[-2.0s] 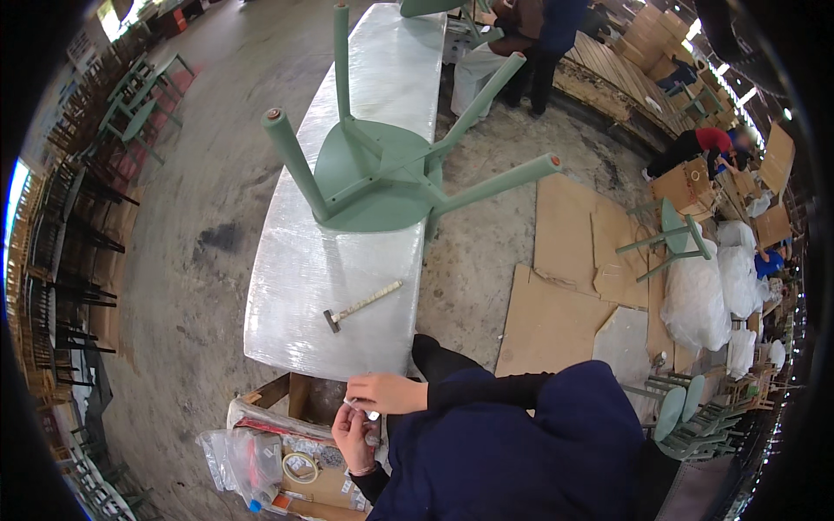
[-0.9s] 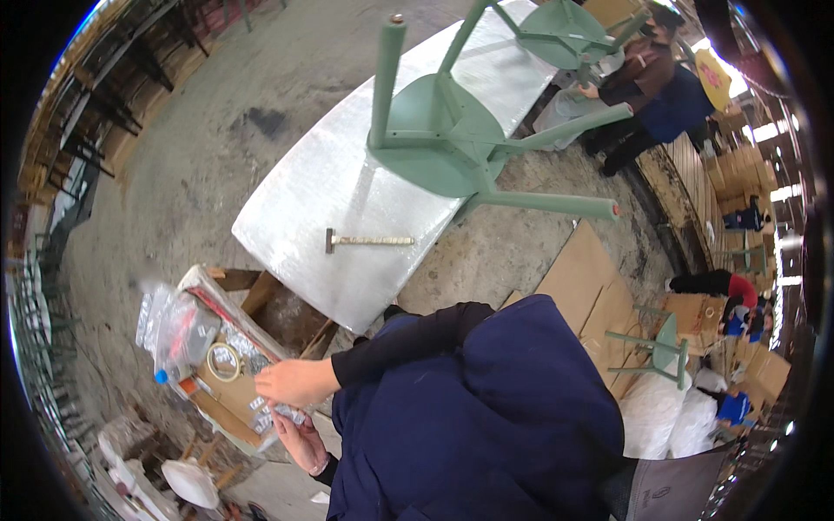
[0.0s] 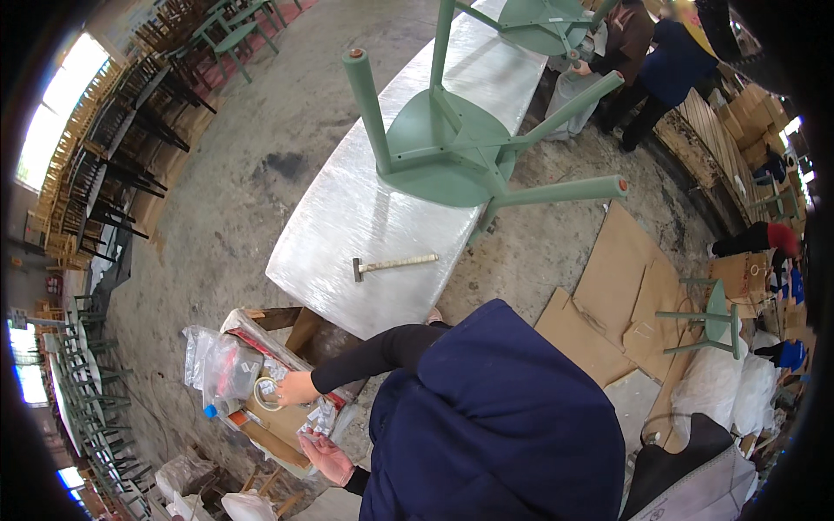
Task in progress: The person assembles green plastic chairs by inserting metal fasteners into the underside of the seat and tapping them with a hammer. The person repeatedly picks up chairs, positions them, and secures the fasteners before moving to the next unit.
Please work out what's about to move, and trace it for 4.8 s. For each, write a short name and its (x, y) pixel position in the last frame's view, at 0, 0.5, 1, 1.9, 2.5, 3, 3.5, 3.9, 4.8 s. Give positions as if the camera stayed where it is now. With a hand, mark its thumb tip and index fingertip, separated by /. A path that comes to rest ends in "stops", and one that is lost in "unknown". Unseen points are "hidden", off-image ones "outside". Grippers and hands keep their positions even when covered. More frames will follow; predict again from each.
small metal label plate: (306, 431) (305, 437) (281, 406) (292, 407) (290, 397) (320, 340) (473, 329) (523, 335) (514, 292)
left hand: (299, 439)/(300, 429) (293, 439)/(289, 434) (294, 407)/(288, 402) (297, 402)/(298, 402) (287, 396)/(287, 393) (313, 339)/(315, 336) (422, 323)/(420, 328) (495, 339)/(491, 334) (501, 304)/(496, 296)
right hand: (295, 398)/(294, 395) (303, 400)/(302, 395) (299, 401)/(297, 398) (301, 390)/(299, 387) (297, 388)/(294, 385) (337, 347)/(340, 337) (475, 339)/(479, 333) (539, 339)/(538, 332) (527, 286)/(522, 283)

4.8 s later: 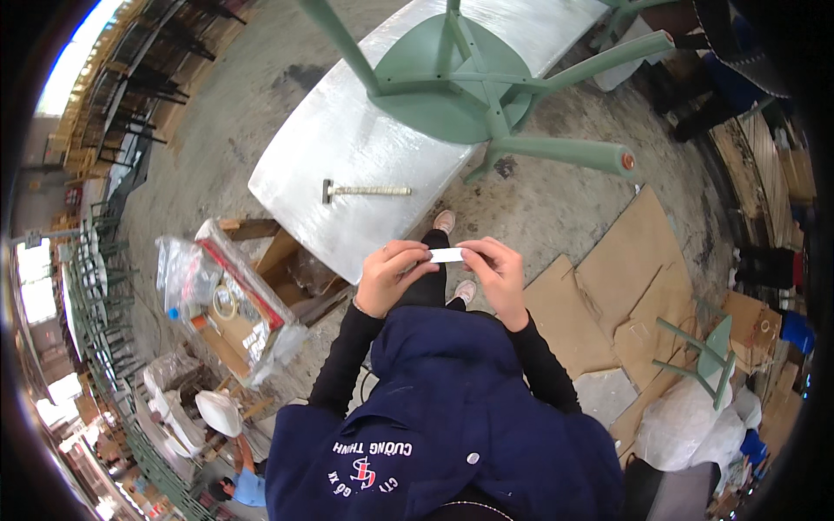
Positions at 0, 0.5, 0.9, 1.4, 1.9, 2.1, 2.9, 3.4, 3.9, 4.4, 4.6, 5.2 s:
hammer with pale handle: (365, 190) (399, 199) (418, 180) (521, 104) (503, 96) (512, 105) (487, 95) (500, 108) (510, 96) (516, 93) (484, 101) hidden
small metal label plate: (446, 255) (379, 128) (431, 73) (491, 81) stops
left hand: (431, 265)/(424, 254) (363, 145)/(360, 138) (418, 86)/(417, 77) (481, 85)/(479, 82) (479, 85)/(477, 82) (479, 86)/(477, 82) (475, 88)/(470, 74) (468, 94)/(448, 69) (467, 95)/(447, 69) (459, 90)/(448, 73) (453, 108)/(446, 96) (331, 183)/(319, 185)
right hand: (466, 253)/(462, 247) (368, 203)/(368, 193) (418, 189)/(426, 195) (504, 109)/(511, 117) (496, 103)/(503, 110) (497, 109)/(504, 117) (483, 104)/(492, 110) (483, 109)/(493, 111) (497, 104)/(503, 114) (494, 97)/(505, 101) (474, 113)/(485, 119) (498, 176)/(529, 177)

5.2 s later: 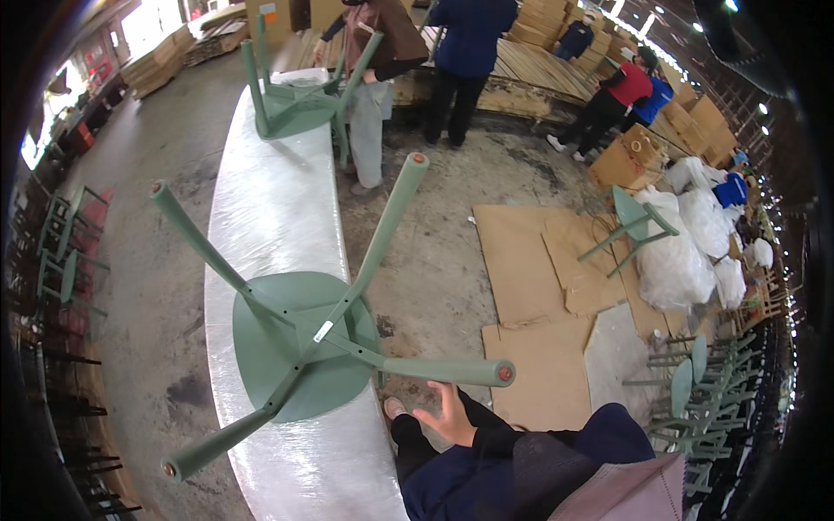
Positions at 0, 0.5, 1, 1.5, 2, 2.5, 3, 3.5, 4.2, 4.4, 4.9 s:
green chair: (308, 343) (308, 343) (313, 337) (328, 325) (324, 312) (336, 300) (337, 314) (333, 315) (346, 300) (346, 300) (341, 308)
left hand: (319, 496)/(312, 501) outside (354, 429)/(337, 429) (357, 215)/(333, 216) (358, 133)/(328, 126) (356, 137)/(333, 130) (347, 142)/(335, 142) (347, 145)/(334, 143) (364, 127)/(344, 108) (363, 129)/(343, 111) (348, 124)/(339, 127)
right hand: (414, 414)/(430, 388) (443, 385)/(456, 358) (455, 345)/(461, 334) (473, 213)/(477, 211) (472, 213)/(475, 211) (476, 204)/(478, 202) stops

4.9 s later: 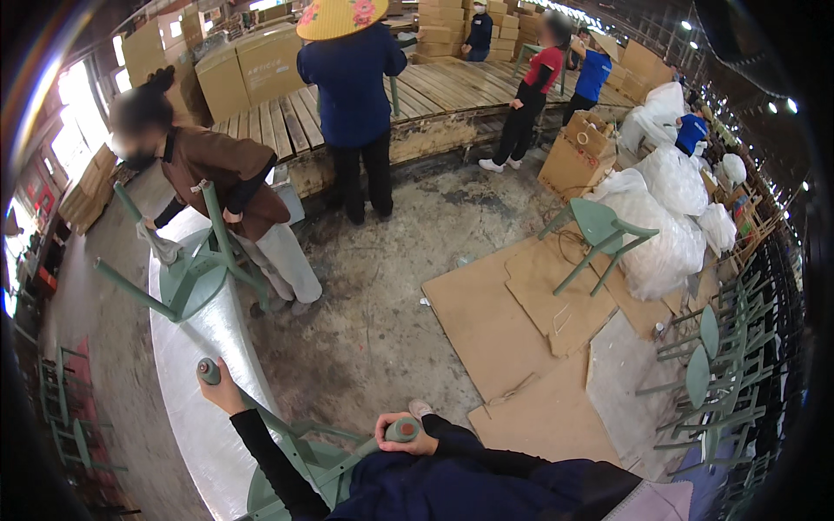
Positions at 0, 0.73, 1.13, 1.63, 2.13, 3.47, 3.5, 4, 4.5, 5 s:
green chair: (313, 479) (318, 480) (315, 477) (316, 476) (315, 477) (319, 480) (318, 479) (321, 474) (321, 478) (298, 495)
left hand: (217, 360)/(212, 364) (217, 361)/(211, 366) (218, 361)/(211, 365) (218, 361)/(211, 365) (217, 361)/(209, 363) (225, 387)/(203, 384) (224, 388)/(203, 385) (223, 382)/(206, 380) (223, 382)/(205, 381) (371, 456)/(355, 427)
right hand: (381, 447)/(382, 439) (381, 445)/(382, 437) (382, 445)/(382, 437) (382, 445)/(383, 437) (382, 445)/(383, 437) (381, 448)/(383, 440) (381, 448)/(383, 440) (382, 443)/(384, 435) (383, 441)/(384, 434) (369, 457)/(371, 451)

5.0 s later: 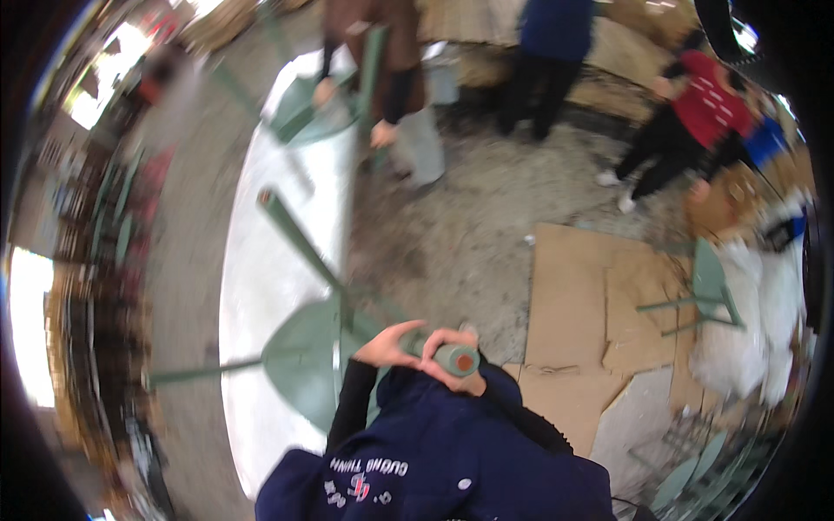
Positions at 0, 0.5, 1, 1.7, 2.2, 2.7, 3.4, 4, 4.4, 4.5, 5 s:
green chair: (326, 365) (326, 367) (358, 352) (321, 369) (340, 339) (388, 365) (566, 430) (637, 393) (643, 386) (636, 387) (621, 402)
left hand: (419, 359)/(420, 322) (435, 355)/(432, 339) (434, 348)/(432, 332) (433, 358)/(433, 337) (383, 359)/(385, 344) (391, 463)/(398, 426) (574, 477)/(574, 461) (676, 307)/(669, 329) (681, 299)/(673, 317) (669, 304)/(660, 315) (646, 347)/(640, 343)
right hand: (425, 363)/(430, 358) (395, 367)/(408, 361) (389, 355)/(402, 344) (408, 365)/(414, 359) (409, 358)/(416, 307) (453, 380)/(465, 358) (566, 450)/(571, 441) (598, 469)/(604, 466) (598, 465)/(604, 464) (598, 465)/(603, 463) (589, 464)/(594, 464)

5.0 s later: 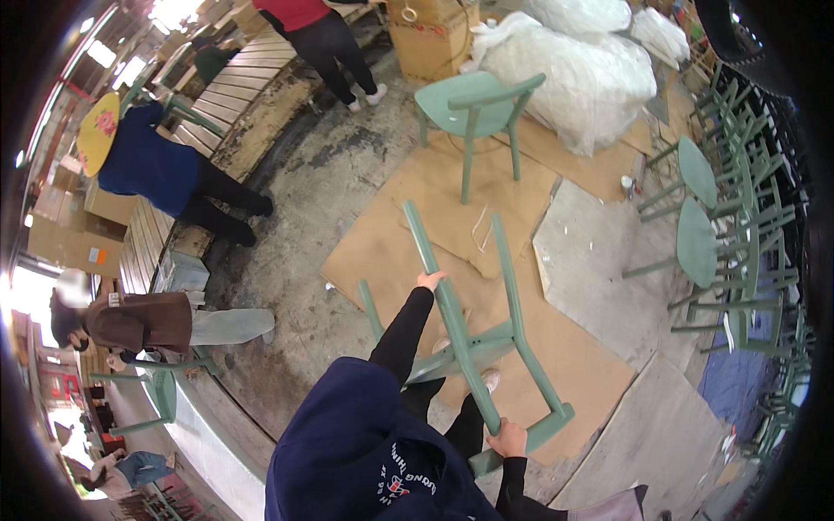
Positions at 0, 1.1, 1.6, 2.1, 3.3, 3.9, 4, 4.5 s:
green chair: (467, 352) (455, 370) (468, 375) (454, 413) (381, 466) (375, 456) (375, 452) (370, 444)
left hand: (445, 271)/(440, 273) (484, 353)/(489, 360) (478, 387)/(478, 385) (453, 432)/(454, 429) (376, 475)/(374, 483) (408, 467)/(379, 448) (406, 466)/(375, 446) (394, 459)/(367, 435)
right hand: (491, 436)/(503, 427) (492, 363)/(494, 342) (530, 368)/(535, 363) (503, 388)/(504, 383) (412, 431)/(414, 428) (426, 383)/(428, 368) (425, 378)/(425, 358) (415, 370)/(418, 350)

